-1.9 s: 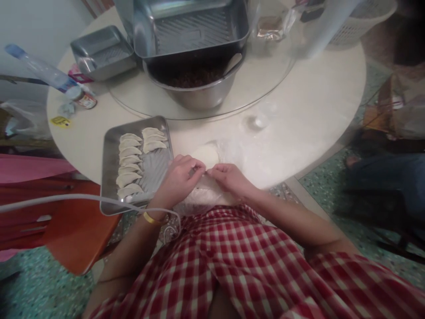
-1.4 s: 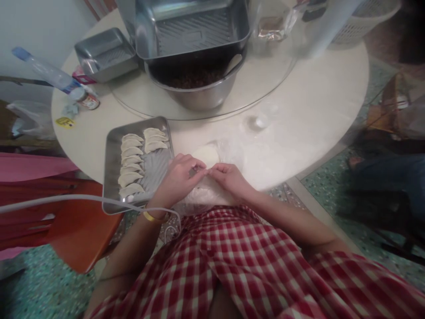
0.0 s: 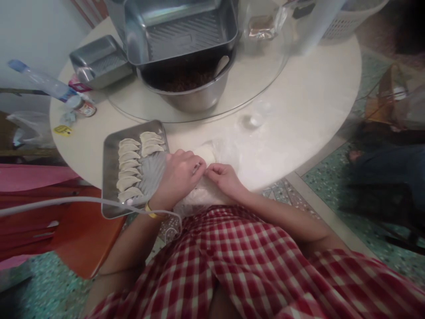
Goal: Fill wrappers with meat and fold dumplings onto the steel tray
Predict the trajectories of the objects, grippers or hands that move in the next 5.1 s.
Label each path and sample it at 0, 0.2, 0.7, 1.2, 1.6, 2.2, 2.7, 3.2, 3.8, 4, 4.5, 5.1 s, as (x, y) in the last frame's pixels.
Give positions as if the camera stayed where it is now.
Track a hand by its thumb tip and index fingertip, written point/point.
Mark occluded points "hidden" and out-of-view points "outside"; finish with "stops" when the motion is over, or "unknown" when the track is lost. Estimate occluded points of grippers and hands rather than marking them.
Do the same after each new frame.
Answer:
round dumpling wrapper: (206, 156) (206, 156) (202, 159) (203, 161) (208, 162) (203, 163) (201, 162) (200, 158) (188, 146) (186, 152) (178, 148) (185, 149)
metal spoon: (221, 66) (221, 66) (221, 66) (221, 66) (221, 66) (221, 66) (221, 66) (221, 66) (221, 66) (221, 66) (221, 67) (208, 59)
left hand: (203, 164)/(202, 170) (197, 158)/(198, 164) (197, 156)/(199, 161) (200, 171)/(199, 167) (207, 174)/(206, 174) (199, 166)/(200, 171) (200, 173)/(201, 175) (195, 159)/(197, 158) (162, 143)/(185, 138) (152, 143)/(186, 130) (152, 136)/(169, 125) (160, 139)/(177, 124)
right hand: (204, 171)/(207, 179) (204, 172)/(208, 180) (204, 156)/(201, 153) (205, 154)/(204, 155) (212, 166)/(212, 167) (208, 173)/(207, 173) (205, 167)/(208, 170) (199, 158)/(200, 159) (182, 153)/(183, 157) (196, 173)/(188, 176) (221, 72)/(219, 60) (208, 52)/(209, 65)

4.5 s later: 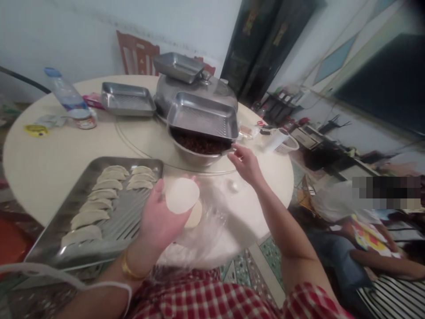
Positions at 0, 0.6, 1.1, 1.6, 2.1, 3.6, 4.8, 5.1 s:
metal spoon: (229, 152) (222, 145) (219, 149) (220, 147) (222, 140) (214, 181) (212, 189) (207, 204)
left hand: (167, 180)/(187, 177) (168, 182)/(186, 175) (171, 184)/(188, 178) (167, 182)/(185, 175) (168, 182)/(186, 176) (166, 181)/(190, 179) (170, 189)/(183, 179) (165, 187)/(182, 180)
right hand: (228, 154)/(228, 147) (224, 142)/(220, 146) (217, 143)/(220, 152) (226, 133)/(223, 143) (232, 129)/(225, 138) (234, 169)/(226, 176) (232, 195)/(221, 193) (224, 213)/(212, 210)

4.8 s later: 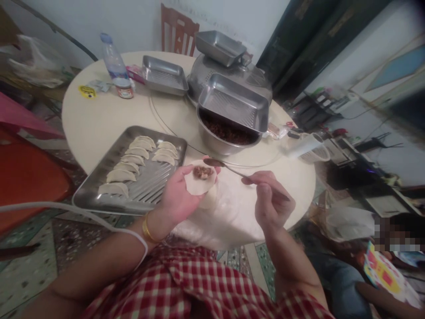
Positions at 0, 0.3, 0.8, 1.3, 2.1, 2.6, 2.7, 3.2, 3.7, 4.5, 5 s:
metal spoon: (239, 175) (233, 188) (242, 183) (239, 176) (237, 180) (241, 178) (241, 178) (243, 172) (229, 182) (232, 187) (258, 138)
left hand: (194, 166)/(207, 160) (190, 163)/(207, 160) (188, 163)/(200, 159) (185, 164)/(200, 157) (194, 167)/(207, 164) (192, 166)/(207, 163) (193, 166)/(208, 163) (193, 166)/(210, 164) (193, 164)/(212, 165) (192, 165)/(210, 166) (200, 167)/(211, 163)
right hand: (259, 184)/(249, 180) (248, 200)/(239, 193) (253, 195)/(248, 189) (263, 172)/(258, 179) (253, 182)/(248, 186) (259, 175)/(254, 181) (257, 175)/(253, 181) (255, 174)/(255, 177) (243, 189)/(234, 190) (246, 195)/(240, 192) (268, 143)/(263, 140)

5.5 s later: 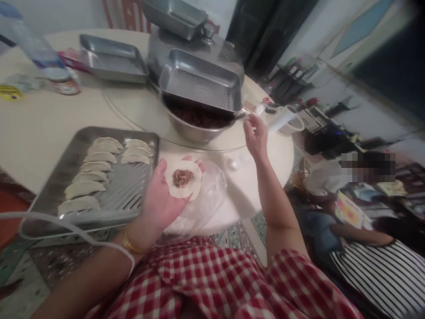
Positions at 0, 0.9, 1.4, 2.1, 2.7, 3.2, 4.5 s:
round dumpling wrapper: (183, 179) (202, 190) (191, 185) (190, 182) (197, 184) (190, 187) (189, 182)
left hand: (167, 161)/(189, 157) (185, 167)/(211, 169) (172, 163)/(201, 161) (165, 160)/(196, 158) (176, 163)/(201, 161) (175, 166)/(202, 163) (162, 159)/(190, 156)

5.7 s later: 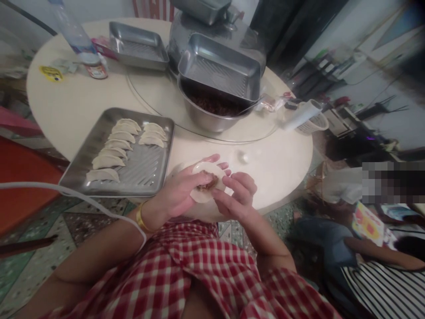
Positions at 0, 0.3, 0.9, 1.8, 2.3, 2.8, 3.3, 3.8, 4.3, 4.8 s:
round dumpling wrapper: (207, 182) (205, 187) (210, 179) (211, 170) (202, 173) (201, 176) (199, 178) (199, 176) (196, 176) (194, 179)
left hand: (215, 177)/(220, 157) (219, 185)/(228, 170) (212, 166)/(225, 161) (202, 171)/(208, 153) (197, 171)/(197, 172) (194, 172)/(197, 176) (195, 172)/(193, 174) (188, 174)/(192, 175) (186, 176)/(190, 181) (189, 177)/(191, 177)
right hand: (211, 195)/(205, 199) (215, 196)/(208, 197) (217, 176)/(213, 166) (224, 167)/(215, 166) (209, 171)/(205, 165) (199, 176)/(196, 172) (194, 180)/(191, 174) (204, 172)/(200, 175) (203, 173)/(199, 174) (199, 177)/(194, 177)

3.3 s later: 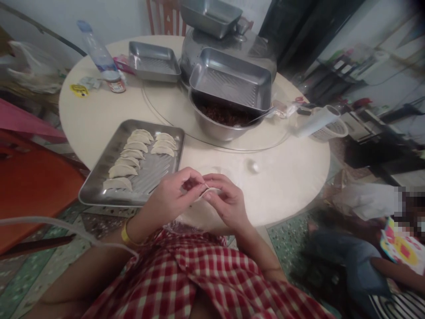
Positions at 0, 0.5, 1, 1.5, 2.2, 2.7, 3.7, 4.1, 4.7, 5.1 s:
left hand: (205, 186)/(203, 187) (198, 188)/(201, 188) (196, 189)/(200, 194) (199, 190)/(201, 190) (195, 193)/(206, 195) (189, 196)/(206, 197) (188, 198)/(202, 196) (199, 192)/(205, 194) (199, 193)/(205, 194) (199, 193)/(204, 188)
right hand: (204, 194)/(201, 187) (214, 186)/(210, 189) (213, 187)/(209, 188) (208, 191)/(204, 191) (214, 190)/(209, 191) (216, 195)/(211, 192) (215, 195)/(212, 192) (213, 198)/(211, 192) (210, 195)/(210, 193) (211, 192)/(211, 191)

